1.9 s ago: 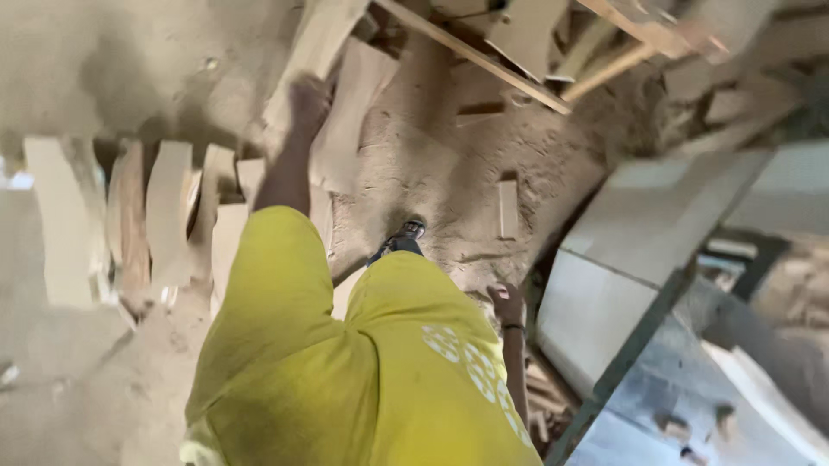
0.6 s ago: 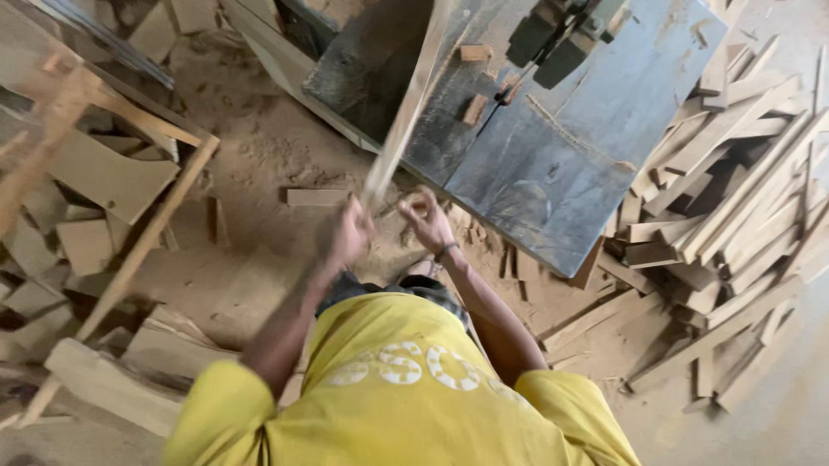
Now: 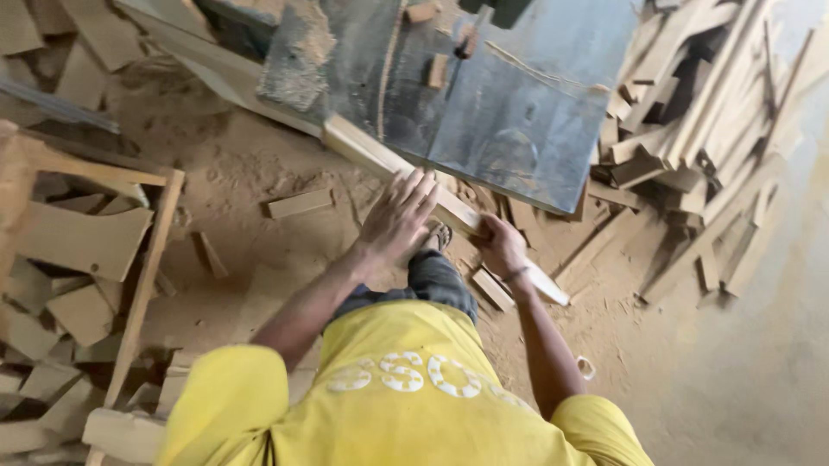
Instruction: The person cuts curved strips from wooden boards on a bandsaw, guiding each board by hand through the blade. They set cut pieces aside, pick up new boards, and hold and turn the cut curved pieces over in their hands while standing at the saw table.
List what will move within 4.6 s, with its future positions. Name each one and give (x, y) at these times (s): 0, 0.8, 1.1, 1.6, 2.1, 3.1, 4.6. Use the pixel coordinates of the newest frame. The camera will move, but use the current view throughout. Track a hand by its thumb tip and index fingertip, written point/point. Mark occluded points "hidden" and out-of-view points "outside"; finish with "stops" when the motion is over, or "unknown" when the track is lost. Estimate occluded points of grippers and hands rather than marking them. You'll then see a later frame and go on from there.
narrow curved wooden strip: (447, 207) (560, 127) (563, 109) (562, 99) (560, 99) (558, 99) (555, 103)
left hand: (427, 227)/(434, 191) (539, 105)/(541, 96) (538, 91)/(544, 80) (530, 86)/(540, 69) (535, 95)/(539, 65) (535, 95)/(537, 64) (523, 79)/(534, 66)
right hand: (470, 233)/(480, 218) (566, 136)/(574, 117) (564, 118)/(575, 102) (562, 109)/(574, 94) (560, 109)/(573, 93) (558, 109)/(569, 94) (552, 112)/(568, 101)

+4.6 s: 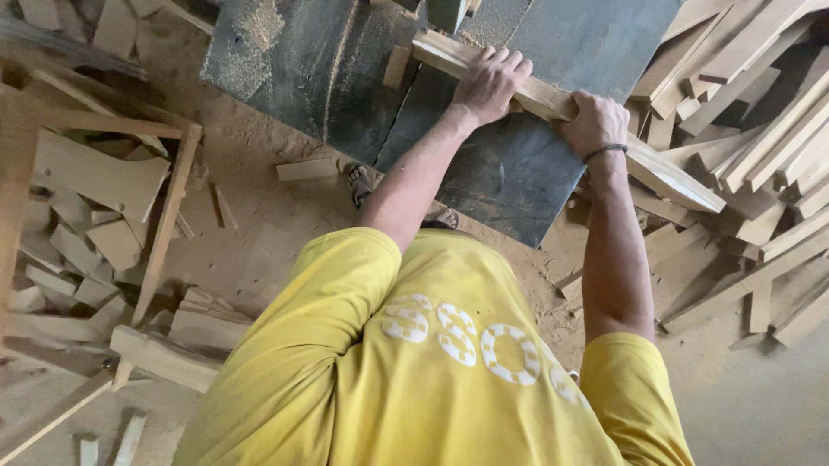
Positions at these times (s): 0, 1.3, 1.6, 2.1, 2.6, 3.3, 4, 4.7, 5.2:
narrow curved wooden strip: (560, 107) (558, 109) (559, 108) (568, 167) (622, 161) (537, 135) (546, 98) stops
left hand: (511, 79)/(526, 63) (521, 86)/(531, 66) (524, 90)/(533, 62) (496, 180)/(499, 172) (558, 203)/(598, 192) (517, 118)/(521, 111) (520, 79)/(533, 71) stops
right hand: (551, 120)/(573, 108) (551, 124)/(576, 114) (552, 119)/(574, 109) (562, 161)/(566, 172) (608, 210)/(617, 195) (532, 151)/(547, 109) (537, 114)/(553, 96) (538, 106)/(554, 88) (537, 108)/(553, 88)

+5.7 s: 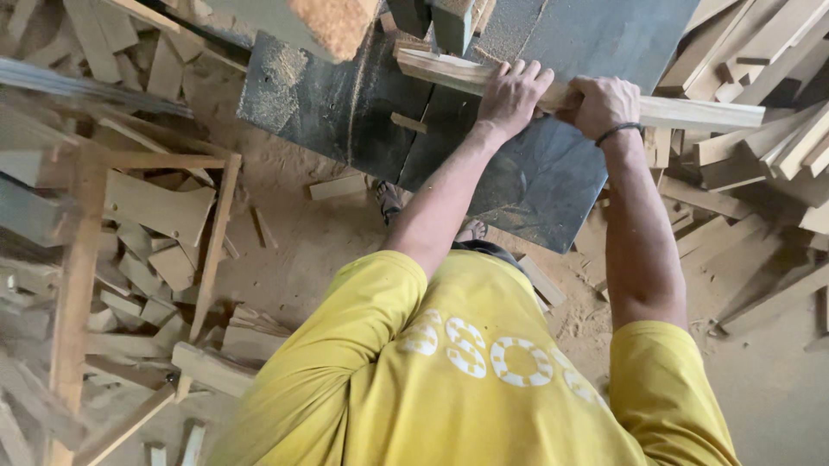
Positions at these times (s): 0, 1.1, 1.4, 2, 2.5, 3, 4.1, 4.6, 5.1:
narrow curved wooden strip: (567, 98) (565, 103) (559, 111) (560, 157) (414, 166) (326, 77) (298, 133) outside outside
left hand: (538, 82)/(547, 70) (532, 84)/(551, 70) (528, 101)/(546, 79) (517, 140)/(526, 130) (373, 181)/(363, 159) (264, 95)/(256, 76) (244, 138)/(245, 144) outside (262, 83)/(248, 64)
right hand: (553, 112)/(569, 94) (553, 115)/(566, 103) (548, 122)/(563, 106) (534, 152)/(546, 148) (476, 209)/(491, 188) (424, 239)/(435, 233) (415, 298)/(421, 302) (456, 272)/(461, 271) (404, 271)/(406, 272)

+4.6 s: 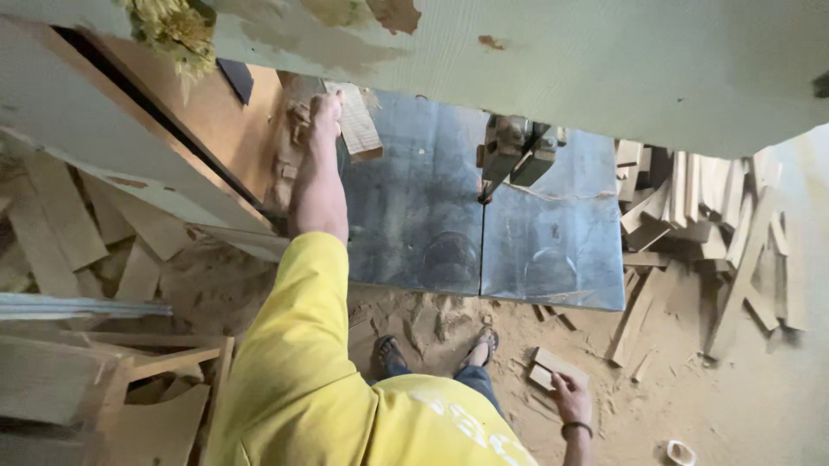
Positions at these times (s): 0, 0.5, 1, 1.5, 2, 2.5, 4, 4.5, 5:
narrow curved wooden strip: (352, 116) (354, 178) (376, 327) outside hidden hidden outside stops
left hand: (347, 70)/(346, 89) (346, 250)/(332, 238) (386, 398)/(361, 393) outside outside outside outside outside outside
right hand: (547, 365)/(546, 365) (500, 383)/(499, 384) (488, 323)/(488, 323) (471, 392)/(470, 387) (391, 439)/(389, 432) outside outside unknown

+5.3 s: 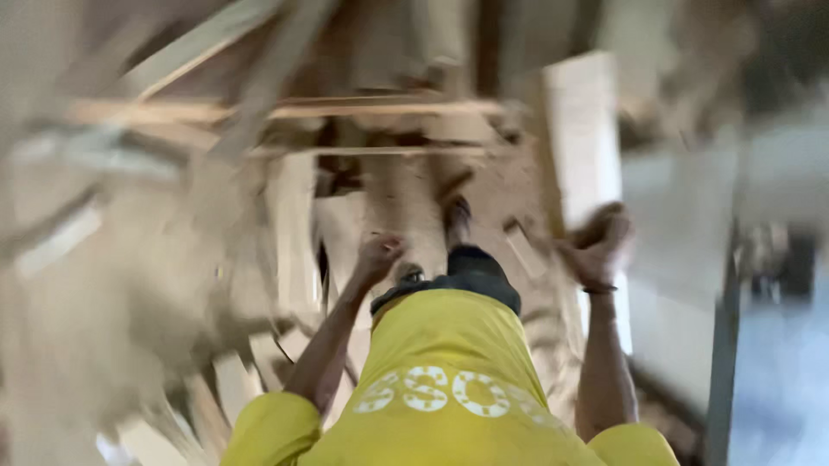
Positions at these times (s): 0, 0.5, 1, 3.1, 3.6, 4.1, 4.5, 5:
wide wooden board with pale edge: (586, 194) (557, 429) outside outside outside outside stops
left hand: (404, 245)/(403, 238) (520, 301)/(532, 294) (538, 415)/(547, 393) outside/(632, 465) outside/(626, 458) outside/(629, 456) outside/(633, 462) outside/(626, 457)
right hand: (559, 238)/(599, 215) (531, 440)/(582, 414) outside/(654, 455) outside outside outside outside outside

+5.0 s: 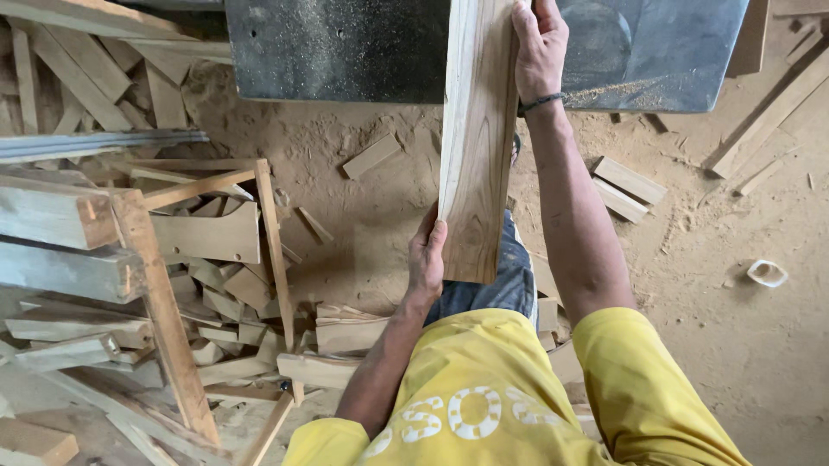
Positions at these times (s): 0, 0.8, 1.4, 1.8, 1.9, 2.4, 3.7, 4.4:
wide wooden board with pale edge: (479, 110) (482, 94) (486, 88) (480, 87) (482, 85) (481, 80) (485, 56) (484, 38)
left hand: (441, 223)/(442, 202) (441, 213)/(441, 193) (443, 204)/(444, 183) (436, 213)/(437, 193) (437, 209)/(439, 191) (439, 200)/(441, 182) (442, 171)/(444, 152) (438, 165)/(439, 146)
right hand: outside (505, 91)/(533, 44) (509, 90)/(534, 47) (501, 99)/(525, 55) (502, 93)/(526, 49) (504, 84)/(529, 42) (508, 48)/(534, 2) (505, 40)/outside

